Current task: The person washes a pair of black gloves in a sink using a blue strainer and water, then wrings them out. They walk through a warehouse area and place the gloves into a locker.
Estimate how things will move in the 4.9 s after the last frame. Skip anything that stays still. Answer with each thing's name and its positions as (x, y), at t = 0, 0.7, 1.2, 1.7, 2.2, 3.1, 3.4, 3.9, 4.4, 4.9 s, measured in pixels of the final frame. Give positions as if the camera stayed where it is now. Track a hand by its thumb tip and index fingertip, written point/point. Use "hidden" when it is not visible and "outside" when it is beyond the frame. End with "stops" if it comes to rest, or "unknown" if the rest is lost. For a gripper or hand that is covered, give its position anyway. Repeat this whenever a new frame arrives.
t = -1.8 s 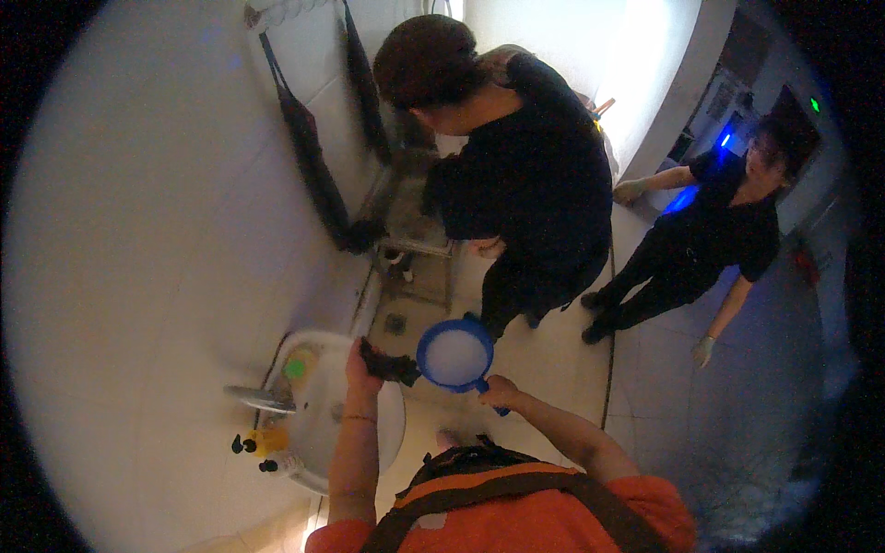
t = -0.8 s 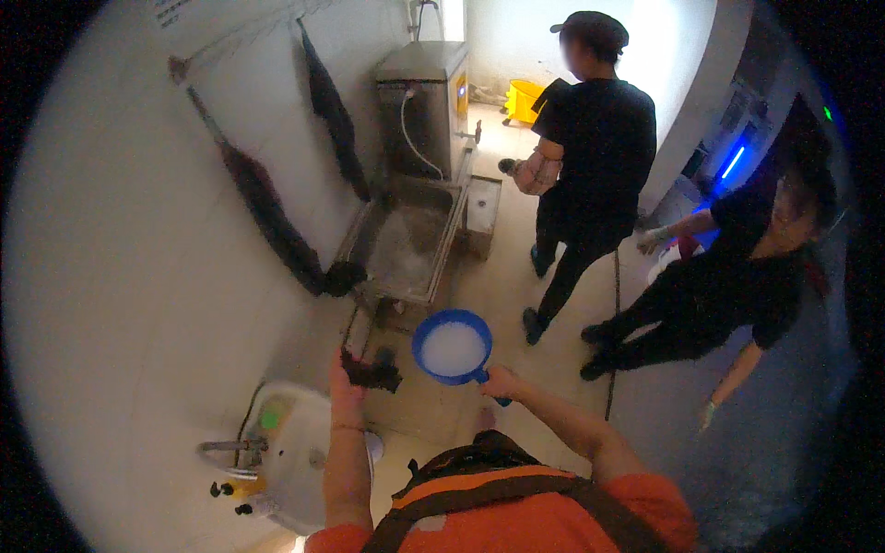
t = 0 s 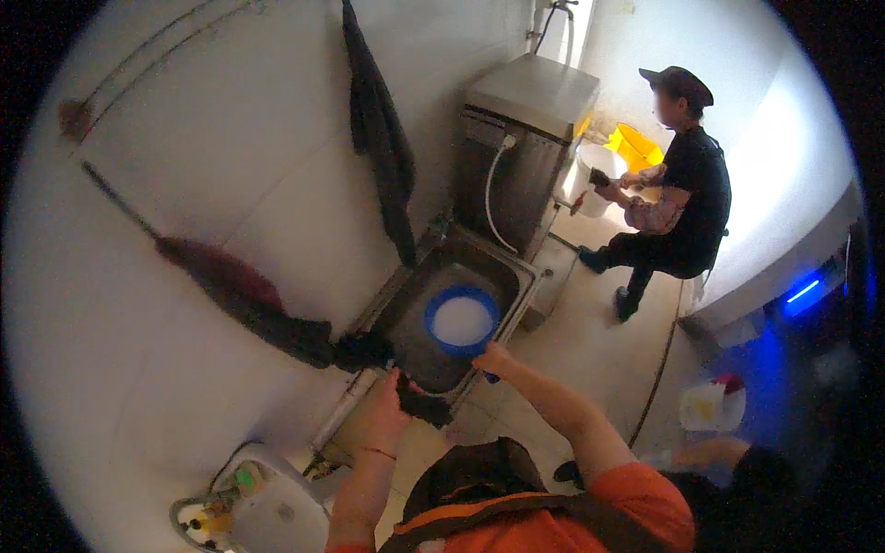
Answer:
blue plastic scoop: (462, 321) (445, 305) (442, 281) (452, 303) (429, 290) (448, 310) (456, 306) (437, 308) (431, 318) (436, 303)
pair of black gloves: (423, 404) (461, 352) (468, 349) (471, 357) (468, 357) (470, 340) (464, 344) (459, 354) (459, 362) (470, 328)
chrome faucet lever: hidden (448, 235) (454, 224) (447, 189) stops
left hand: (394, 369)/(402, 376) (432, 336)/(442, 338) (445, 332)/(450, 334) (442, 347)/(442, 349) (435, 352)/(435, 353) (436, 334)/(437, 335) (431, 338)/(433, 339) (427, 349)/(429, 350) (424, 355)/(425, 352) (423, 321)/(427, 323)
right hand: (472, 363)/(479, 356) (467, 326)/(469, 321) (451, 242)/(449, 242) (463, 342)/(461, 345) (476, 306)/(471, 317) (502, 321)/(498, 314) (501, 323)/(495, 314) (491, 314)/(488, 324) (484, 327)/(486, 336) (487, 315)/(490, 308)

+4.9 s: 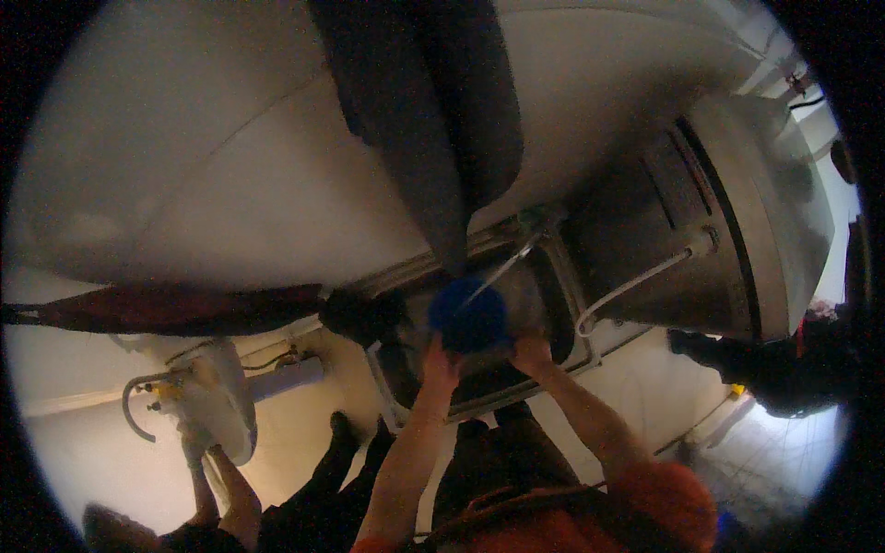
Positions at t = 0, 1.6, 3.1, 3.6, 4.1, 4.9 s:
pair of black gloves: (477, 371) hidden (466, 318) (462, 325) stops
left hand: (436, 335)/(444, 331) (505, 305)/(501, 301) (462, 313)/(461, 305) (443, 315)/(462, 306) (466, 303)/(460, 301) (448, 298)/(464, 304)
right hand: (509, 354)/(520, 346) (494, 277)/(491, 277) (466, 316)/(464, 307) (451, 336)/(456, 327) (465, 306)/(470, 300) (427, 337)/(442, 317)

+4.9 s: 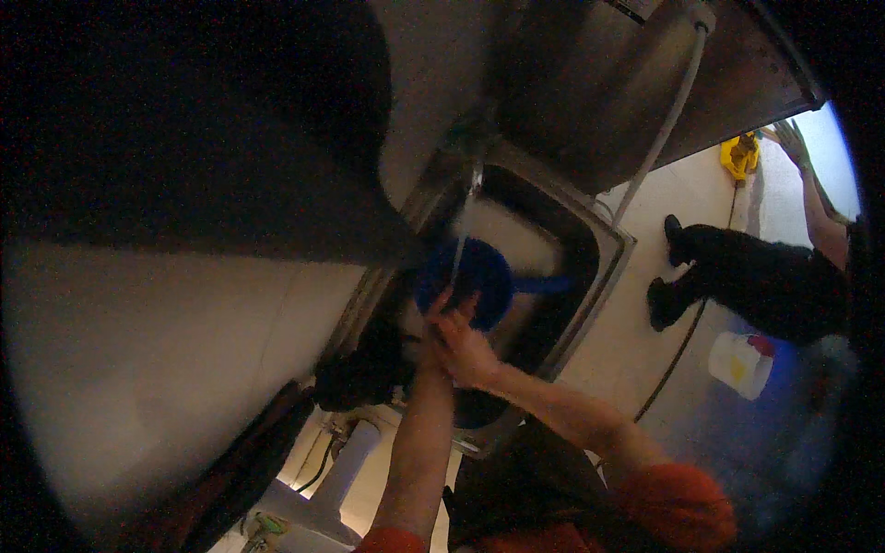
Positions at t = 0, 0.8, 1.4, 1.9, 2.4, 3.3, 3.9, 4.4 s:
pair of black gloves: (455, 304) (445, 295) (452, 311) (454, 305) (450, 300) (450, 306) (457, 335) (456, 341)
left hand: (426, 290)/(446, 282) (425, 295)/(434, 295) (436, 293)/(459, 284) (434, 284)/(446, 287) (430, 288)/(456, 281) (460, 310)/(454, 297) (433, 296)/(436, 295) (424, 289)/(439, 282)
right hand: (436, 346)/(435, 315) (446, 296)/(445, 280) (427, 364)/(433, 352) (456, 278)/(454, 269) (441, 334)/(436, 321) (451, 315)/(445, 308) (439, 305)/(433, 293) (428, 323)/(432, 317)

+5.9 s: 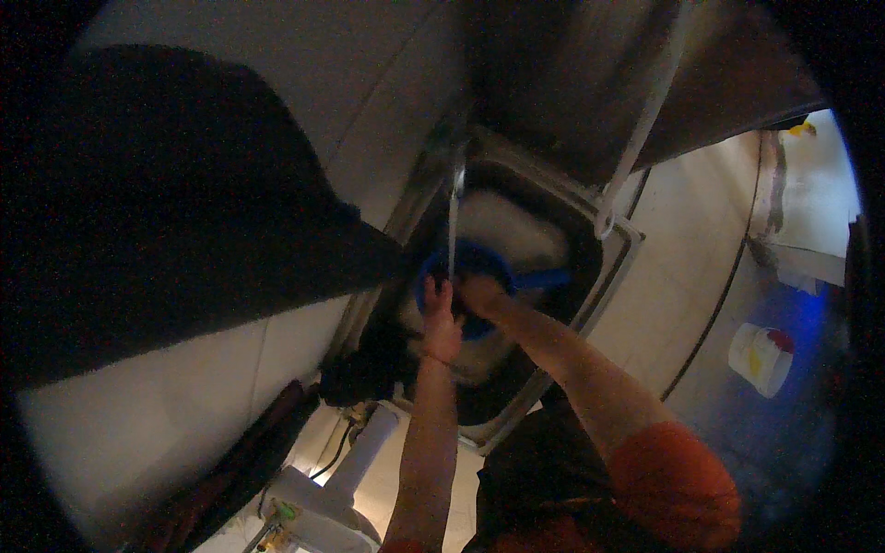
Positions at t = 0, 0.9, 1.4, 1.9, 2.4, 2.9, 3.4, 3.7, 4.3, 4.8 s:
pair of black gloves: (463, 300) (467, 304) (465, 303) (470, 295) (439, 331) (439, 312) (468, 363) (490, 375) (479, 341) (441, 347)
left hand: (450, 294)/(441, 279) (449, 283)/(450, 278) (435, 294)/(456, 281) (482, 312)/(440, 281) (443, 333)/(442, 300) (409, 303)/(432, 286) (471, 375)/(475, 354) (480, 370)/(492, 337) (470, 328)/(469, 317) (445, 371)/(430, 356)
right hand: (459, 290)/(460, 279) (457, 282)/(458, 273) (446, 328)/(445, 322) (475, 279)/(470, 266) (452, 321)/(453, 312) (426, 313)/(425, 293) (466, 399)/(469, 392) (466, 406)/(474, 395) (470, 354)/(470, 342) (467, 285)/(469, 275)

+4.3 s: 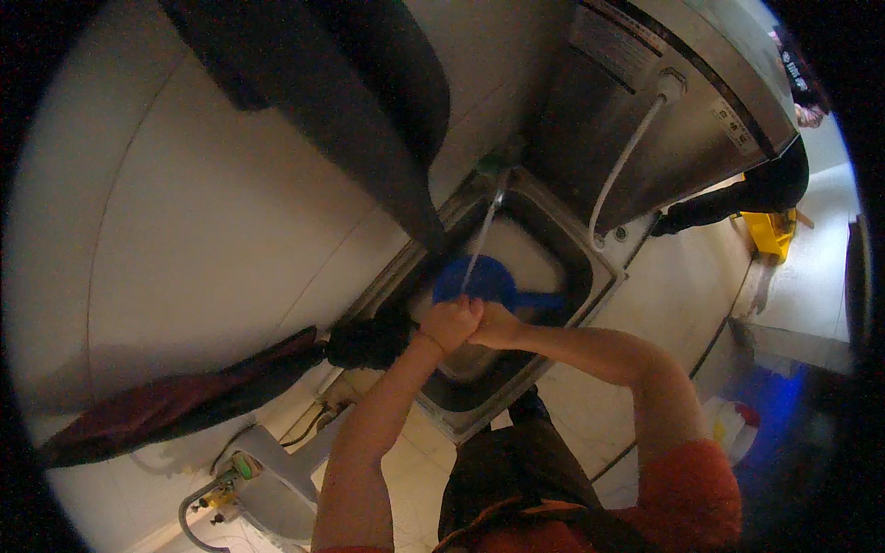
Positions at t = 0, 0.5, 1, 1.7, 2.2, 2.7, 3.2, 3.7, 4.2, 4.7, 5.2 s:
pair of black gloves: (474, 328) (438, 333) (472, 327) (485, 316) (473, 311) (483, 374) (459, 318) (459, 315) (463, 316) (463, 327) (462, 331)
chrome faucet lever: (509, 152) (509, 152) (509, 152) (524, 168) (518, 149) stops
left hand: (469, 314)/(469, 305) (438, 353)/(426, 340) (476, 333)/(459, 311) (468, 309)/(474, 310) (461, 301)/(475, 294) (467, 305)/(479, 298) (495, 311)/(486, 303) (452, 307)/(469, 301) (458, 314)/(458, 309) (475, 337)/(461, 307) (433, 309)/(448, 296)
right hand: (465, 338)/(466, 328) (467, 290)/(469, 282) (456, 307)/(461, 317) (511, 223)/(514, 186) (478, 305)/(477, 290) (477, 403)/(460, 367) (451, 305)/(457, 295) (460, 322)/(463, 300) (466, 305)/(466, 289) (468, 340)/(461, 315) (483, 308)/(464, 303)

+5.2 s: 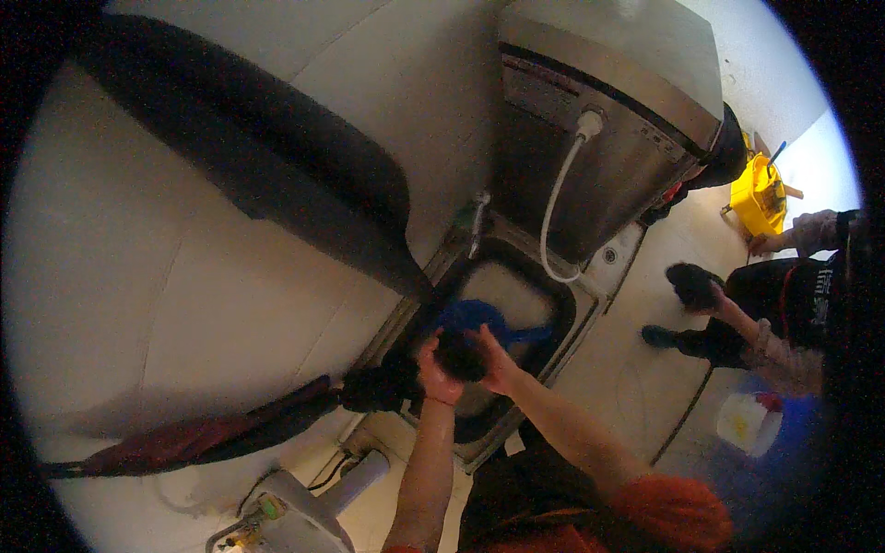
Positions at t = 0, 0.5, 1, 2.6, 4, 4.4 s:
pair of black gloves: (460, 355) (465, 385) (461, 387) (450, 432) (451, 353) (493, 44)
left hand: (433, 339)/(446, 328) (475, 403)/(447, 362) (430, 365)/(445, 328) (435, 419)/(437, 401) (464, 363)/(453, 349) (459, 372)/(455, 363)
right hand: (474, 333)/(460, 333) (447, 391)/(441, 384) (428, 415)/(433, 403) (438, 467)/(448, 462) (467, 360)/(459, 344) (521, 79)/(501, 14)

